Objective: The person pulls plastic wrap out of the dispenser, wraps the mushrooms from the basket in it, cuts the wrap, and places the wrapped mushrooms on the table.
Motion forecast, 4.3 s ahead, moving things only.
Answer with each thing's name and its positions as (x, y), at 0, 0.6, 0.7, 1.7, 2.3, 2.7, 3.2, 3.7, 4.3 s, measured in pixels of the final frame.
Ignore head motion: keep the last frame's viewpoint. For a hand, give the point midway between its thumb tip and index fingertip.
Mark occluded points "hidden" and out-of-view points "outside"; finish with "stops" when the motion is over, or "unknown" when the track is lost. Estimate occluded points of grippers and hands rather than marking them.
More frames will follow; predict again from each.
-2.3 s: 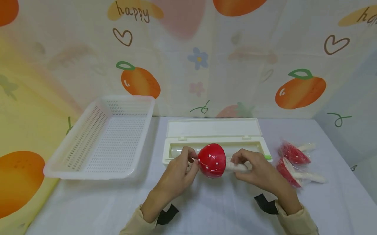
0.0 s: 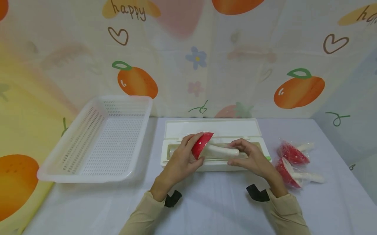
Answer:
red and white toy mushroom: (209, 147) (211, 144) (212, 144) (213, 145) (215, 147) (214, 148) (214, 165) (216, 175) (215, 172)
sheet of clear plastic wrap: (216, 148) (218, 145) (218, 144) (220, 142) (223, 145) (223, 149) (224, 166) (225, 178) (226, 175)
left hand: (200, 146) (201, 144) (202, 143) (204, 144) (205, 148) (205, 149) (207, 163) (209, 176) (206, 174)
right hand: (224, 152) (229, 149) (230, 148) (238, 142) (241, 146) (243, 150) (241, 170) (230, 181) (232, 172)

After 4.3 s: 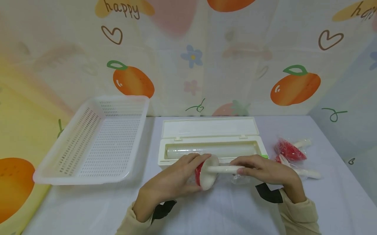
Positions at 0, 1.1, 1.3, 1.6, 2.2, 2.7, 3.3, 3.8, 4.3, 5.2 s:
red and white toy mushroom: (212, 171) (212, 155) (212, 154) (213, 152) (211, 145) (211, 144) (212, 144) (220, 156) (222, 177) (218, 186)
sheet of clear plastic wrap: (224, 174) (223, 156) (223, 155) (222, 152) (219, 142) (220, 141) (223, 141) (229, 156) (231, 178) (227, 180)
left hand: (203, 173) (202, 156) (201, 154) (200, 150) (198, 145) (198, 144) (199, 145) (205, 159) (210, 179) (202, 182)
right hand: (229, 171) (230, 152) (230, 151) (232, 149) (236, 142) (231, 149) (232, 150) (233, 151) (247, 166) (230, 188)

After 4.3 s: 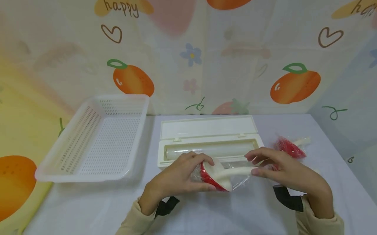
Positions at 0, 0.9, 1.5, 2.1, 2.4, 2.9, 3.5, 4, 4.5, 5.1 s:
red and white toy mushroom: (221, 175) (215, 180) (215, 181) (216, 184) stops
sheet of clear plastic wrap: (230, 176) (226, 178) (225, 177) (222, 176) (218, 175) (215, 173) stops
left hand: (210, 176) (202, 180) (199, 180) (189, 177) (176, 169) (172, 165) stops
right hand: (246, 164) (229, 185) (229, 184) (241, 168) (241, 164) (242, 163) (245, 163) (240, 163) stops

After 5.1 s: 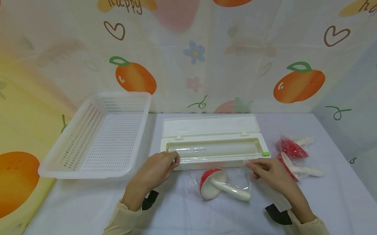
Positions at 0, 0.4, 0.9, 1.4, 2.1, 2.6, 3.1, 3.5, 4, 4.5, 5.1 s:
sheet of clear plastic wrap: (216, 170) (216, 171) (218, 170) (217, 168) (212, 171) (212, 171) (216, 179) (222, 182) (228, 183) stops
left hand: (173, 165) (175, 172) (177, 170) (170, 175) (159, 177) (159, 176) (160, 176) (170, 173) (209, 157) (246, 151) (266, 153)
right hand: (242, 164) (245, 161) (246, 161) (249, 161) (237, 164) (237, 166) (249, 171) (261, 161) (258, 150) (258, 151) (255, 154)

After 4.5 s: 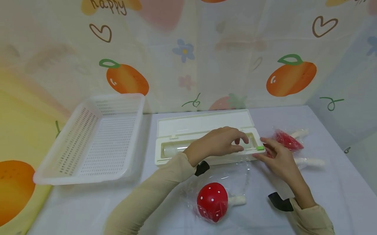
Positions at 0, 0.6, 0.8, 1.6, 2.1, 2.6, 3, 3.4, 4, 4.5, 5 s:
sheet of clear plastic wrap: (217, 181) (217, 181) (217, 181) (217, 181) (217, 181) (217, 181) (217, 181) (217, 181) (217, 181) (217, 181) (207, 184)
green slide cutter: (260, 148) (260, 147) (261, 148) (250, 149) (247, 150) (226, 153) (210, 154) (195, 156) (168, 160) (162, 160) (159, 160)
left hand: (240, 147) (260, 148) (259, 150) (244, 151) (242, 151) (221, 153) (207, 156) (192, 158) (164, 162) (164, 166) (170, 173)
right hand: (252, 146) (250, 150) (248, 152) (250, 149) (250, 149) (250, 149) (251, 149) (251, 149) (251, 150) (250, 151) (243, 162)

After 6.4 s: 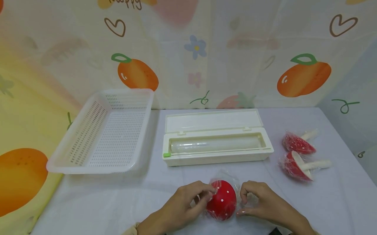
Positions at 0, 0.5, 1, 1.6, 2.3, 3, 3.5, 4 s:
red and white toy mushroom: (222, 199) (221, 197) (221, 194) (222, 188) (222, 188) (219, 183) (217, 180) (218, 183)
sheet of clear plastic wrap: (224, 193) (223, 197) (224, 194) (224, 189) (226, 191) (223, 186) stops
left hand: (210, 196) (215, 223) (215, 194) (214, 188) (216, 193) (207, 180) (210, 177) (207, 179)
right hand: (237, 207) (234, 203) (233, 198) (233, 211) (226, 194) (231, 186) (231, 180) (228, 187)

